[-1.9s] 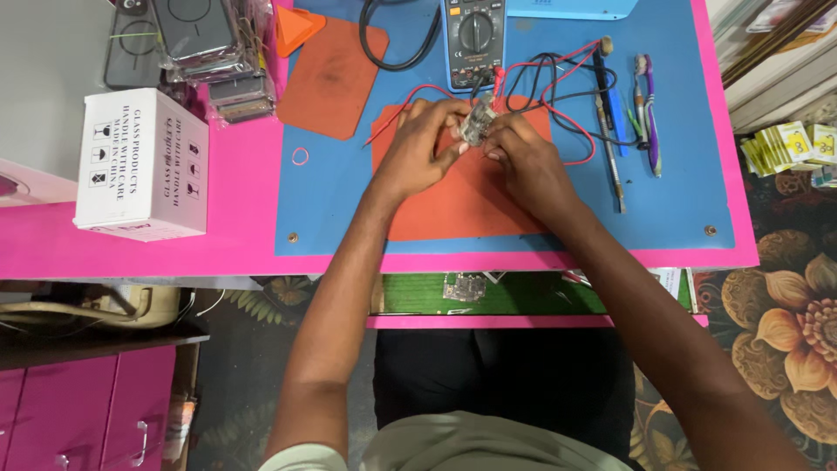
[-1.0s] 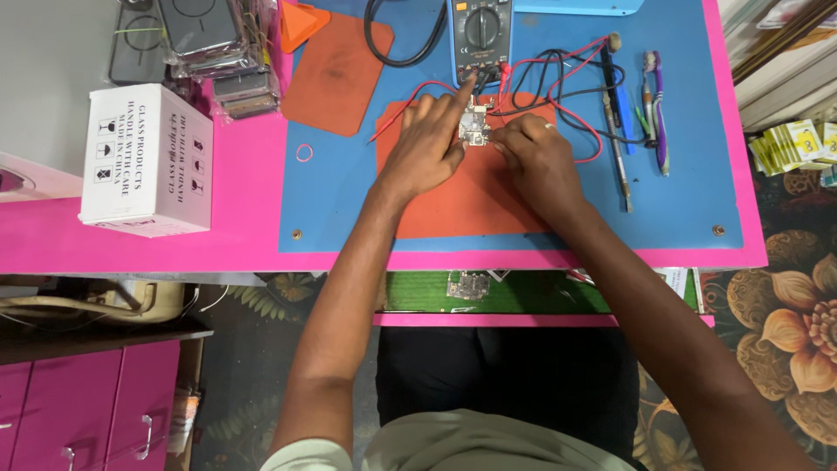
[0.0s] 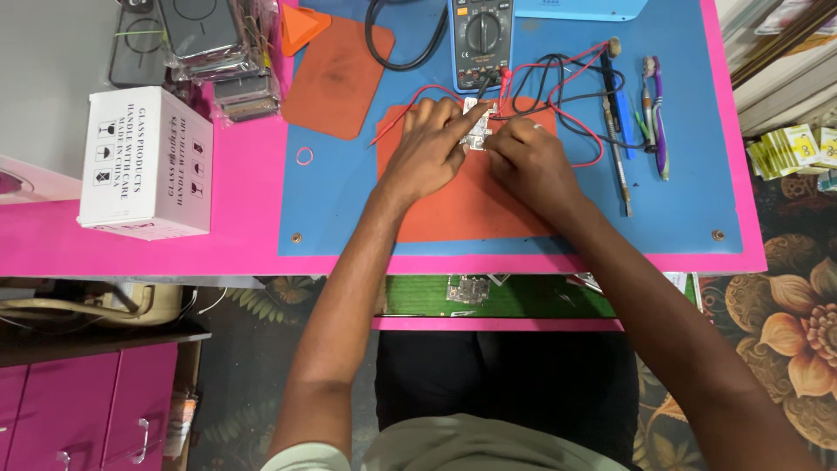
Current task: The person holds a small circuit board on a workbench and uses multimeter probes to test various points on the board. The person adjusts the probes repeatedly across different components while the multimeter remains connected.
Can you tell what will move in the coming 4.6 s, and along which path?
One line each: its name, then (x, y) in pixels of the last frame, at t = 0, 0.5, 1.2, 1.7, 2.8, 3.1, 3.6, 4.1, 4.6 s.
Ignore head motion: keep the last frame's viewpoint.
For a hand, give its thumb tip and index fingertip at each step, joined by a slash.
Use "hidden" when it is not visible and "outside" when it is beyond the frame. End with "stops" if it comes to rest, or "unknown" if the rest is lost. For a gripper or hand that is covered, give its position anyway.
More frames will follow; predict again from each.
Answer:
left hand: (457, 149)/(490, 101) (458, 150)/(486, 103) (467, 154)/(476, 100) (483, 148)/(456, 95) (480, 146)/(474, 109) stops
right hand: (494, 155)/(487, 146) (496, 147)/(493, 141) (496, 149)/(495, 143) (500, 140)/(500, 133) (500, 139)/(497, 136) (499, 141)/(496, 139) (499, 143)/(496, 138) (504, 136)/(499, 131) (500, 142)/(496, 138)

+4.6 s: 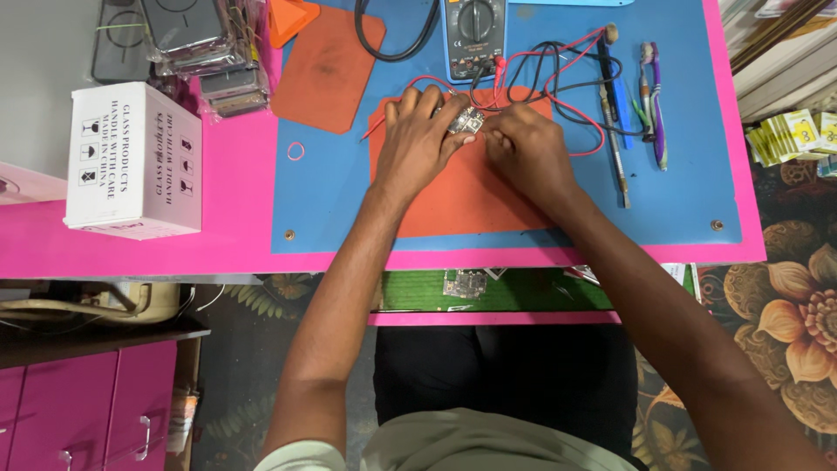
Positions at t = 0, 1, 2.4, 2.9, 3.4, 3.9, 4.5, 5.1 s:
left hand: (473, 139)/(466, 102) (474, 140)/(466, 101) (473, 140)/(466, 101) (475, 140)/(468, 103) (610, 438)/(628, 433) (629, 431)/(642, 423) (631, 426)/(640, 418) (605, 389)/(611, 390)

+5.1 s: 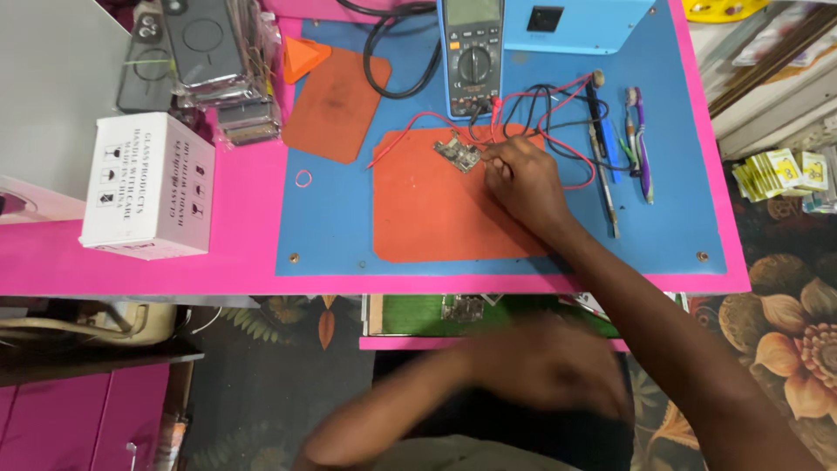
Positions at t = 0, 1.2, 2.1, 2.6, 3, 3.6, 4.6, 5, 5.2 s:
small circuit board: (459, 153) (465, 167) (467, 170) stops
red lead with metal tip: (487, 158) (496, 166) (494, 165) (493, 168) stops
left hand: (604, 411)/(610, 413) (474, 185)/(468, 148) (475, 189)/(472, 152) (474, 189)/(472, 152) (477, 189)/(473, 152) (479, 194)/(474, 157) stops
right hand: (494, 163)/(489, 158) (498, 170)/(501, 164) (492, 171)/(496, 164) (495, 172)/(497, 170) (497, 173)/(499, 170) (494, 181)/(497, 172) stops

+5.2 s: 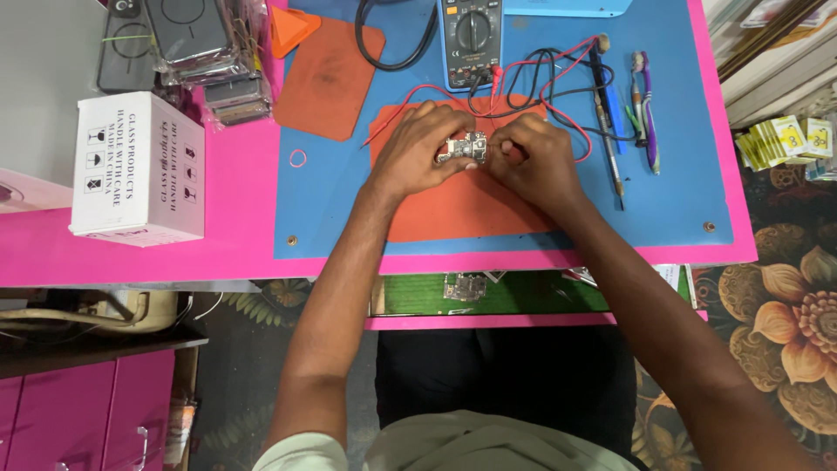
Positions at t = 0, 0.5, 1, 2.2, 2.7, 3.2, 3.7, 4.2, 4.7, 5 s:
small circuit board: (464, 148) (464, 147) (464, 149) (463, 146) (465, 127) (457, 126) (459, 129) stops
red lead with metal tip: (492, 144) (492, 144) (491, 146) (491, 142) (498, 106) (487, 124) stops
left hand: (474, 170)/(468, 130) (474, 171)/(467, 134) (475, 172)/(470, 133) (473, 169)/(470, 129) (472, 147)/(482, 113) (464, 133)/(473, 111) (457, 128)/(474, 104) (463, 123)/(474, 104) stops
right hand: (492, 153)/(497, 146) (496, 152)/(496, 145) (493, 157)/(495, 149) (491, 151)/(497, 144) (501, 108)/(507, 102) (497, 129)/(491, 120) stops

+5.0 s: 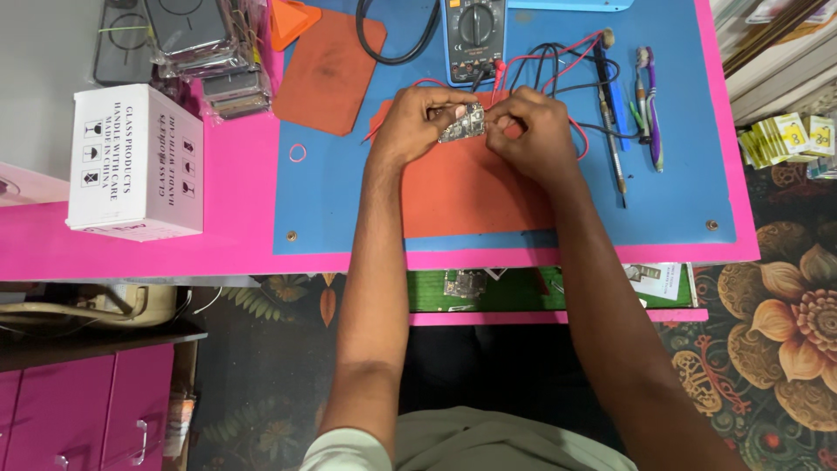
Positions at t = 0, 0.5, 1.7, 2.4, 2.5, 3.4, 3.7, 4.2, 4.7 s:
small circuit board: (462, 123) (464, 116) (470, 117) (473, 132) (472, 151) stops
red multimeter probe: (373, 132) (373, 132) (373, 132) (373, 132) (373, 132) (373, 132) (365, 135) (397, 91) (402, 93)
red lead with metal tip: (490, 119) (481, 124) (484, 122) (508, 111) (516, 107) (586, 122) (577, 151) (590, 155) (590, 155)
left hand: (464, 112)/(474, 97) (461, 107)/(461, 94) (453, 114)/(465, 92) (462, 112)/(463, 105) (464, 113)/(460, 114) (411, 98)/(410, 88) (407, 94)/(405, 84) (401, 90)/(397, 87) (399, 90)/(393, 85)
right hand: (492, 127)/(491, 119) (483, 128)/(484, 119) (484, 126)/(487, 117) (518, 105)/(522, 100) (523, 99)/(530, 99) (602, 118)/(597, 110) (590, 142)/(597, 137) (663, 138)/(652, 101) (644, 156)/(620, 126)

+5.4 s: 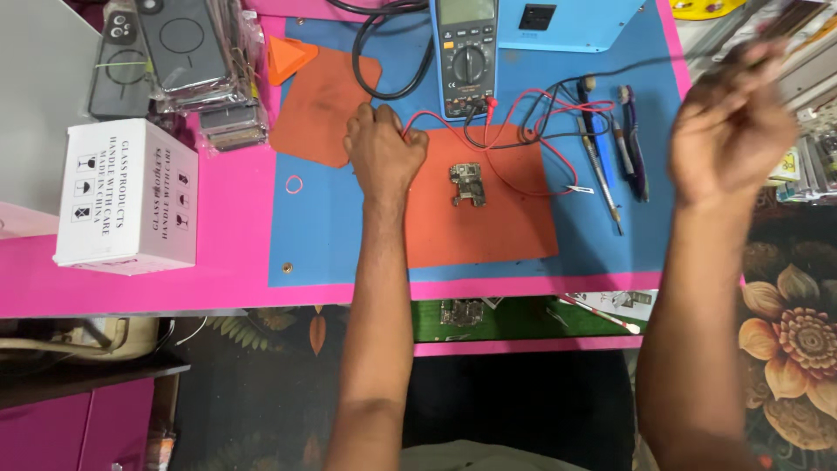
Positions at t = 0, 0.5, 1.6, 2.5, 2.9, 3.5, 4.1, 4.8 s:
small circuit board: (467, 183) (467, 183) (463, 179) (459, 182) (462, 176) (463, 175) (466, 166) (460, 170)
red multimeter probe: (398, 136) (391, 102) (444, 134) (430, 132) (433, 141) (423, 132) (433, 134) (444, 149)
green probe with black lead: (726, 63) (522, 141) (513, 150) (515, 161) (518, 159) (517, 156) (514, 154) (503, 157)
left hand: (406, 131)/(393, 132) (392, 102)/(385, 86) (454, 148)/(457, 141) (434, 141)/(438, 135) (433, 149)/(438, 144) (427, 128)/(428, 123) (441, 147)/(439, 144) (449, 165)/(448, 155)
right hand: (755, 85)/(759, 68) (510, 136)/(501, 132) (489, 165)/(502, 154) (490, 180)/(494, 172) (489, 174)/(494, 166) (490, 171)/(495, 163) (491, 165)/(494, 155) (480, 163)/(491, 155)

